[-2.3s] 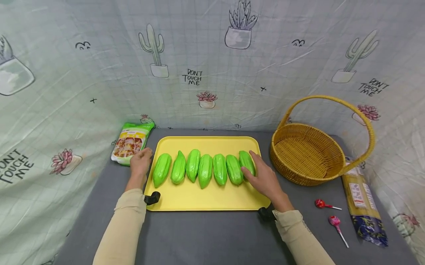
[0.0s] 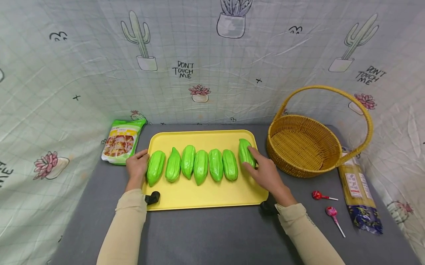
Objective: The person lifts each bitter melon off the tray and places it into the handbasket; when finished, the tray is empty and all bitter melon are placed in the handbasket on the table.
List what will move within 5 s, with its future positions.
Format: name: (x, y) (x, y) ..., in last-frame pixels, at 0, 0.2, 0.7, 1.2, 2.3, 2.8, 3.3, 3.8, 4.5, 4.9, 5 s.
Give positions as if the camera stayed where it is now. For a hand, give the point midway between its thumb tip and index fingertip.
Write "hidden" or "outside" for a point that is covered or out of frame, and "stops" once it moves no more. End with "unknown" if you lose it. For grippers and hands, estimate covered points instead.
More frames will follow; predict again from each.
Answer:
green bitter melon: (246, 154) (248, 151) (266, 143) (295, 138) (309, 148) (305, 149) (302, 152) stops
left hand: (145, 152) (145, 152) (145, 152) (144, 153) (144, 154) (143, 158) (143, 161) stops
right hand: (245, 155) (247, 153) (266, 145) (297, 139) (309, 145) (304, 146) (301, 149) (301, 151) (297, 139) (260, 146) (252, 149)

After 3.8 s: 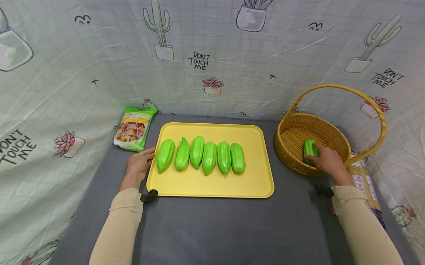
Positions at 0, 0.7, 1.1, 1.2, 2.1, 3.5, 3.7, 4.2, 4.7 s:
green bitter melon: (238, 158) (238, 158) (238, 158) (238, 158) (238, 158) (238, 155) (238, 153) (245, 146) (259, 138)
right hand: (309, 150) (307, 137) (271, 141) (262, 144) (233, 154) (233, 154) (234, 153) (241, 146) (255, 139)

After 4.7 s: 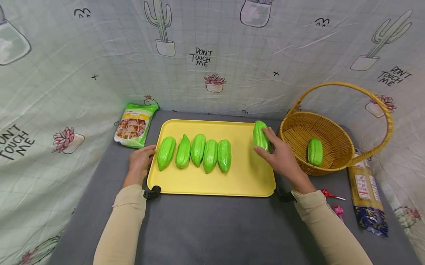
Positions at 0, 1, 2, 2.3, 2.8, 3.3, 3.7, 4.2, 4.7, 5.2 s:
green bitter melon: (261, 137) (288, 133) (298, 137) (300, 138) (300, 141) (301, 142) (305, 144) stops
right hand: (258, 138) (287, 134) (298, 135) (298, 135) (297, 138) (299, 140) (303, 142) (305, 144) stops

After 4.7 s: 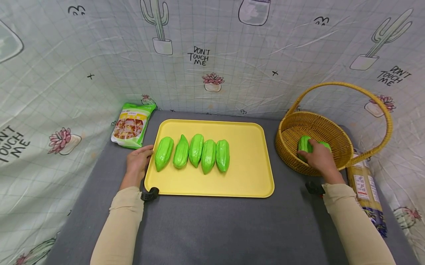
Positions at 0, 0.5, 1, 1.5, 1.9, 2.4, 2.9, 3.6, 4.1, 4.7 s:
right hand: (304, 145) (305, 144) (292, 128) (261, 132) (246, 140) (235, 143) (226, 147) (220, 151) stops

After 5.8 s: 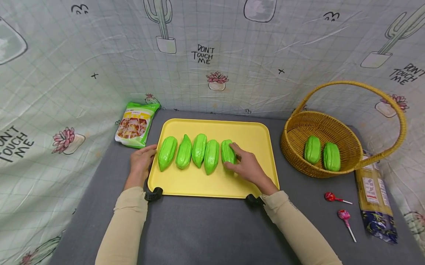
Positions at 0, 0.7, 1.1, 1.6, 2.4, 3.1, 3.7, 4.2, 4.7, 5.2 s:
green bitter melon: (228, 155) (237, 147) (243, 142) (256, 139) (276, 135) (294, 131) (301, 132) (301, 134) (300, 139) (303, 141)
right hand: (226, 153) (235, 146) (242, 143) (254, 140) (275, 135) (295, 131) (303, 130) (301, 132) (300, 136) (302, 138)

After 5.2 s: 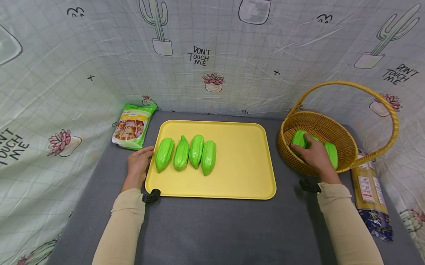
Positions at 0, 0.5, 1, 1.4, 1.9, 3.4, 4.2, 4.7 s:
right hand: (298, 138) (297, 140) (298, 141) (299, 140) (298, 132) (259, 138) (238, 147) (229, 151)

